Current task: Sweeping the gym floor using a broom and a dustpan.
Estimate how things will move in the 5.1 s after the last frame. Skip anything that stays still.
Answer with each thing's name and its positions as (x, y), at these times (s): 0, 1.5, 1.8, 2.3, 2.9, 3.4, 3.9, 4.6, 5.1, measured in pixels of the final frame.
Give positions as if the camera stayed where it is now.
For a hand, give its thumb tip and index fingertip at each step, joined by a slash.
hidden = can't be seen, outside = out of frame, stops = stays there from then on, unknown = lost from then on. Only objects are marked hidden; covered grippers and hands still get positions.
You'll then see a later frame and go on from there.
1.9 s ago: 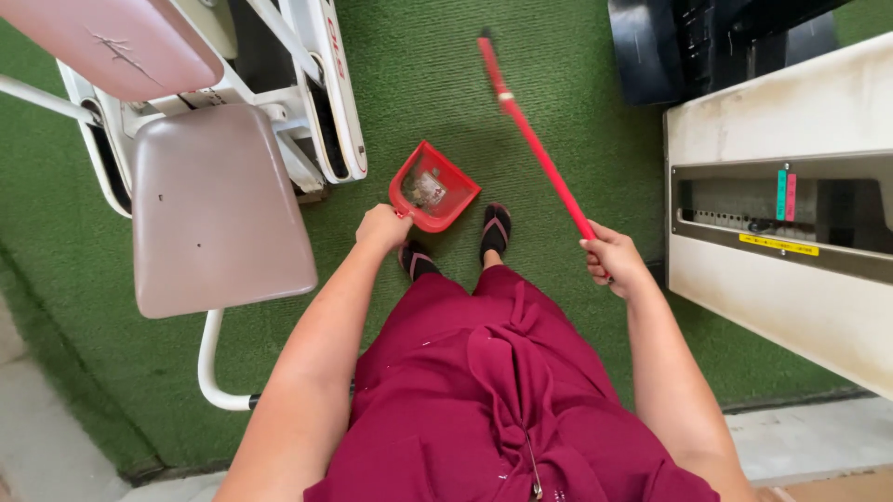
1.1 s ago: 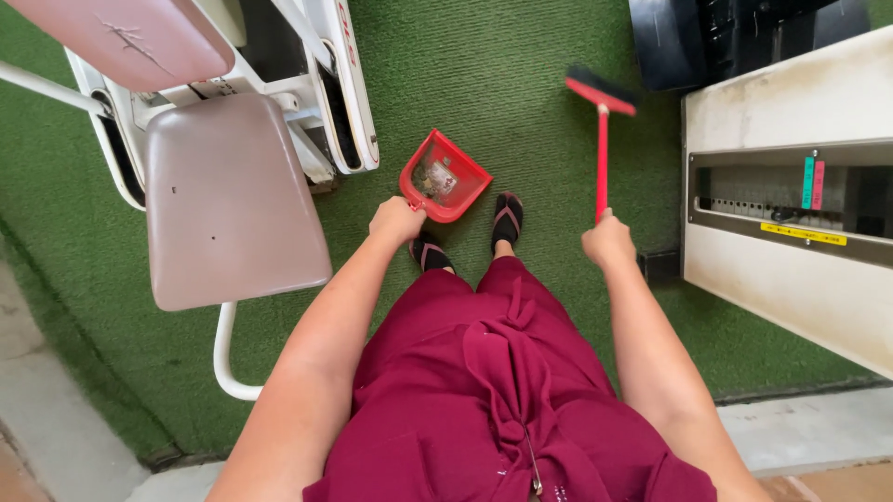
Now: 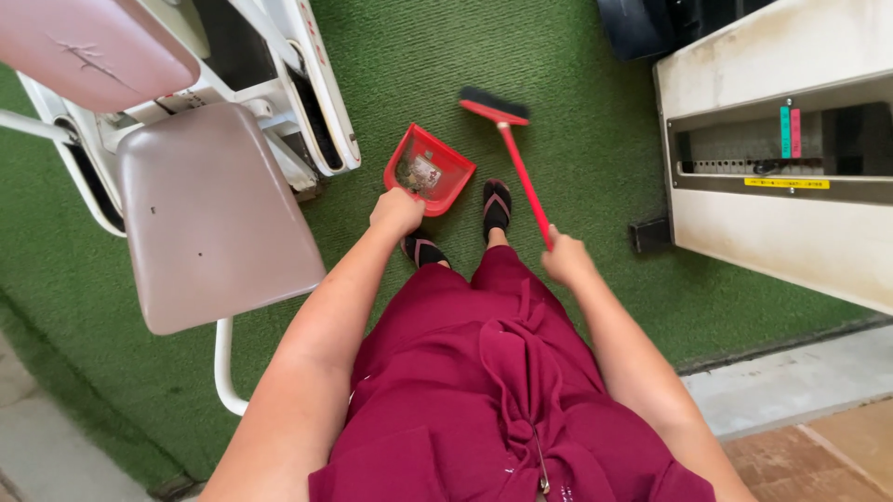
red broom with black bristles: (512, 149) (537, 152) (510, 151) (510, 160) (535, 125) (505, 164) (576, 79) (523, 121) (480, 169)
red long-handled dustpan: (428, 170) (426, 168) (425, 171) (416, 173) (417, 171) (442, 166) (461, 154) (448, 164) (421, 177)
left hand: (418, 203)/(409, 207) (419, 202)/(406, 204) (421, 201)/(409, 203) (419, 202)/(407, 202) (424, 199)/(414, 201) (447, 192)/(436, 194) (463, 176)/(450, 177) (452, 197)/(438, 198) (422, 205)/(408, 209)
right hand: (550, 253)/(552, 224) (559, 245)/(565, 225) (587, 260)/(586, 230) (538, 255)/(544, 229) (595, 218)/(594, 187) (609, 230)/(593, 201) (629, 154)/(616, 141) (650, 177)/(630, 162) (520, 238)/(514, 232)

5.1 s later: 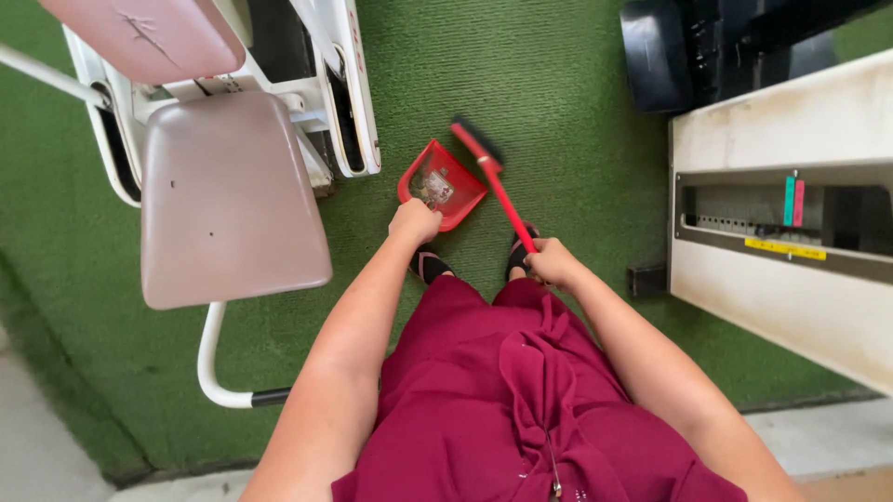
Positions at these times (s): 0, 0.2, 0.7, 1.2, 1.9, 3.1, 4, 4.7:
red broom with black bristles: (498, 188) (460, 191) (500, 112) outside (486, 60) outside outside outside
red long-handled dustpan: (441, 187) (432, 190) (428, 162) (439, 85) (445, 66) (438, 61) stops
left hand: (438, 214)/(423, 216) (426, 212)/(415, 217) (406, 192)/(401, 198) (421, 131)/(415, 135) (435, 97)/(423, 107) stops
right hand: (528, 260)/(522, 253) (538, 266)/(527, 256) (540, 194)/(535, 180) (619, 33)/(613, 34) (559, 112)/(544, 111) (625, 23)/(604, 16) (603, 22)/(589, 17) outside

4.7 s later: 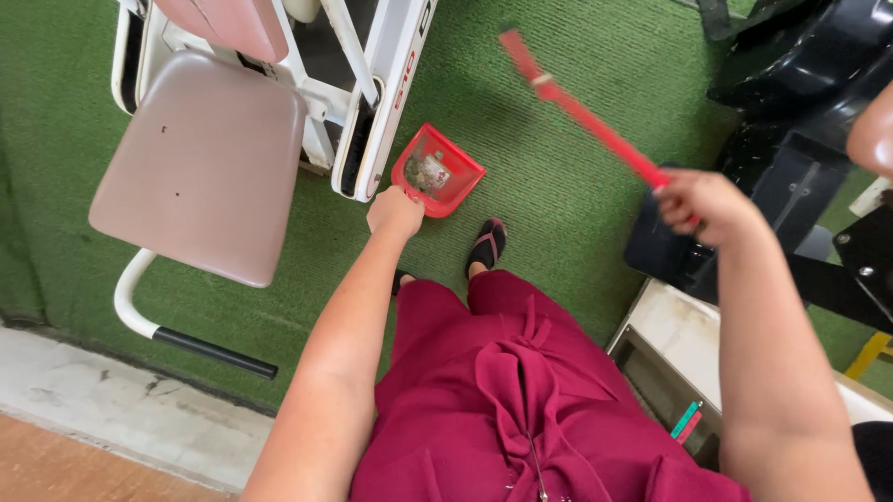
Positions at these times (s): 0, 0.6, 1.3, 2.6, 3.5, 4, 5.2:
red broom with black bristles: (572, 107) (471, 172) (578, 224) (476, 348) outside (454, 443) (480, 371)
red long-handled dustpan: (437, 170) (435, 172) (402, 186) (433, 293) (454, 447) (463, 432) (501, 327)
left hand: (418, 200)/(407, 200) (417, 198)/(405, 201) (366, 217)/(364, 207) (373, 298)/(383, 274) (433, 434)/(435, 418) (439, 424)/(439, 408) (481, 335)/(479, 314)
right hand: (659, 194)/(646, 176) (491, 260)/(496, 239) (584, 289)/(590, 294) (436, 422)/(437, 416) outside (378, 491)/(389, 476) (404, 440)/(427, 421)

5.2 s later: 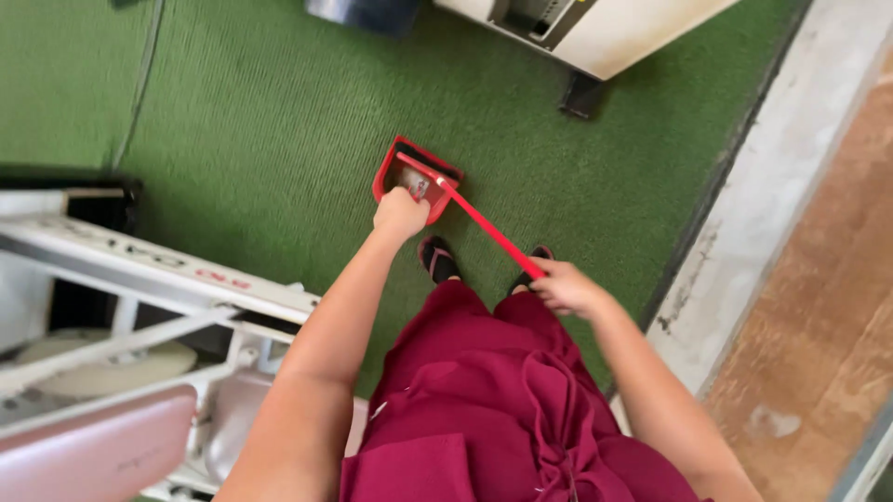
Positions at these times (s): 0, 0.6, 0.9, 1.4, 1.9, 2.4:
red broom with black bristles: (462, 202) (635, 200) (729, 181) (804, 119) (715, 187) (834, 140)
red long-handled dustpan: (417, 180) (536, 185) (605, 189) (677, 175) (678, 168) (690, 185)
left hand: (423, 202)/(407, 203) (499, 213)/(492, 207) (575, 212)/(559, 212) (648, 206)/(630, 203) (667, 194)/(645, 200) (666, 226)/(650, 223)
right hand: (530, 288)/(524, 260) (671, 268)/(664, 275) (754, 248)/(743, 255) (793, 182)/(787, 182) (761, 277)/(747, 256) (826, 218)/(816, 215)

